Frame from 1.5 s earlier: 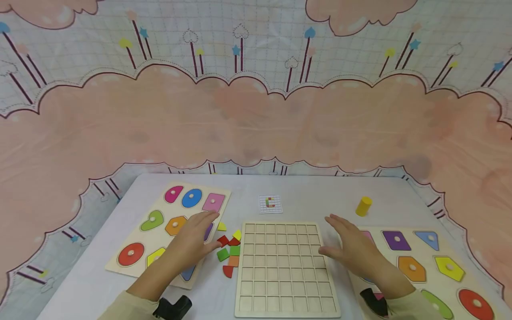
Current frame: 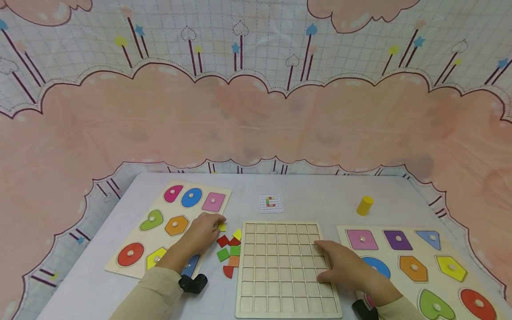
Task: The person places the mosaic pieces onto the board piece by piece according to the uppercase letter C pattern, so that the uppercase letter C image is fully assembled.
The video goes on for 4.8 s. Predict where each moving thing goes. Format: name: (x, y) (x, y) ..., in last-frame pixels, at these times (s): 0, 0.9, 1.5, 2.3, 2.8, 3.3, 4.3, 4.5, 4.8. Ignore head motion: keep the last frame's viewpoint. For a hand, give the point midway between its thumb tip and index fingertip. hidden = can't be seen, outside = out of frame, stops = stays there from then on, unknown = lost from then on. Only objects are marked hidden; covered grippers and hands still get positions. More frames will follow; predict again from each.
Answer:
yellow quarter-circle tile: (222, 228) (226, 229) (226, 228) (254, 234) (266, 236) (270, 237) stops
left hand: (218, 226) (224, 229) (224, 227) (252, 231) (264, 234) (268, 235) stops

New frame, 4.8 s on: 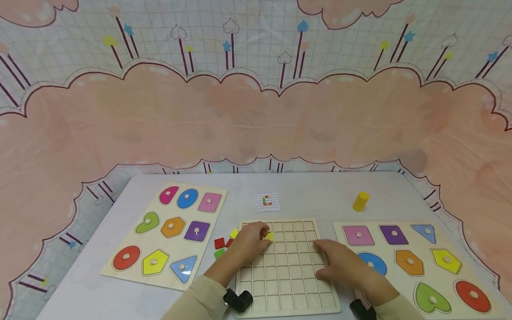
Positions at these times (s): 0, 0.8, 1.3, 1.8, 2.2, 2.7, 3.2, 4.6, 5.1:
red square tile: (219, 243) (219, 243) (219, 242) (219, 241) (219, 240) (230, 236) (255, 237) (278, 236) (279, 236)
left hand: (266, 237) (225, 235) (219, 241) (218, 241) (219, 241) (228, 236) (253, 235) (276, 235) (276, 235)

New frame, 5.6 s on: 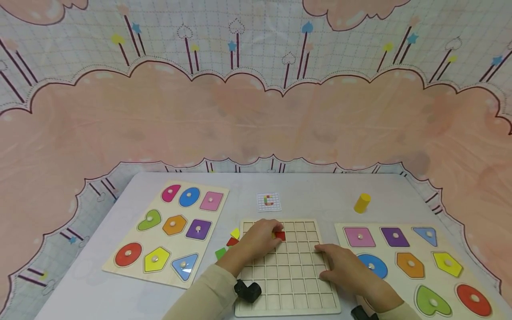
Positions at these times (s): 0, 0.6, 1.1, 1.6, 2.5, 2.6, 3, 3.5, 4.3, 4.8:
yellow quarter-circle tile: (235, 234) (235, 234) (235, 234) (237, 233) (234, 233) (234, 233) (234, 230) (234, 229) (246, 227) (267, 228)
left hand: (277, 235) (256, 229) (235, 229) (234, 230) (230, 231) (229, 231) (229, 229) (229, 229) (240, 225) (262, 226)

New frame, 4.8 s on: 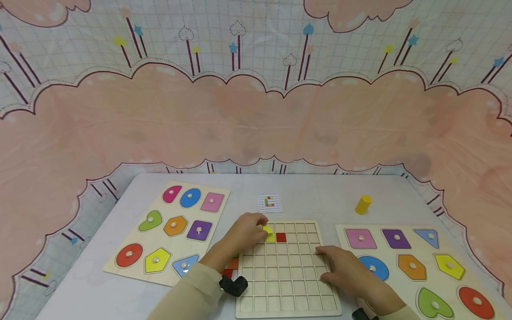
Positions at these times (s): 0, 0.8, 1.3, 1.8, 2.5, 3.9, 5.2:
yellow quarter-circle tile: (268, 229) (288, 235) stops
left hand: (262, 227) (283, 234) (286, 235) (287, 236) (282, 233) (230, 241) (215, 251)

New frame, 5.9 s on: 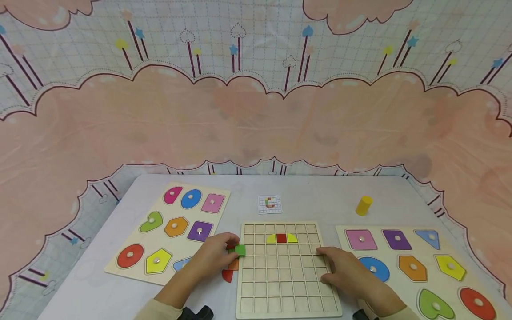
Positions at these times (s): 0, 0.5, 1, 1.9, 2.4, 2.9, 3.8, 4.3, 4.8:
green square tile: (240, 251) (259, 249) (268, 249) stops
left hand: (235, 250) (254, 246) (263, 247) (266, 246) (265, 244) (256, 240) (230, 242) (228, 251) (228, 253)

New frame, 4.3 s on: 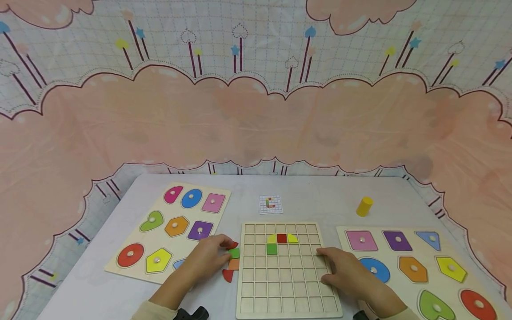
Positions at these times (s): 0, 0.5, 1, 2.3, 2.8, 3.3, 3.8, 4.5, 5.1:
green square tile: (234, 253) (235, 253) (234, 252) (233, 249) (246, 255) (260, 260) (269, 261) (273, 261) (274, 261)
left hand: (229, 251) (229, 253) (228, 251) (228, 249) (240, 254) (254, 259) (262, 259) (266, 260) (268, 260)

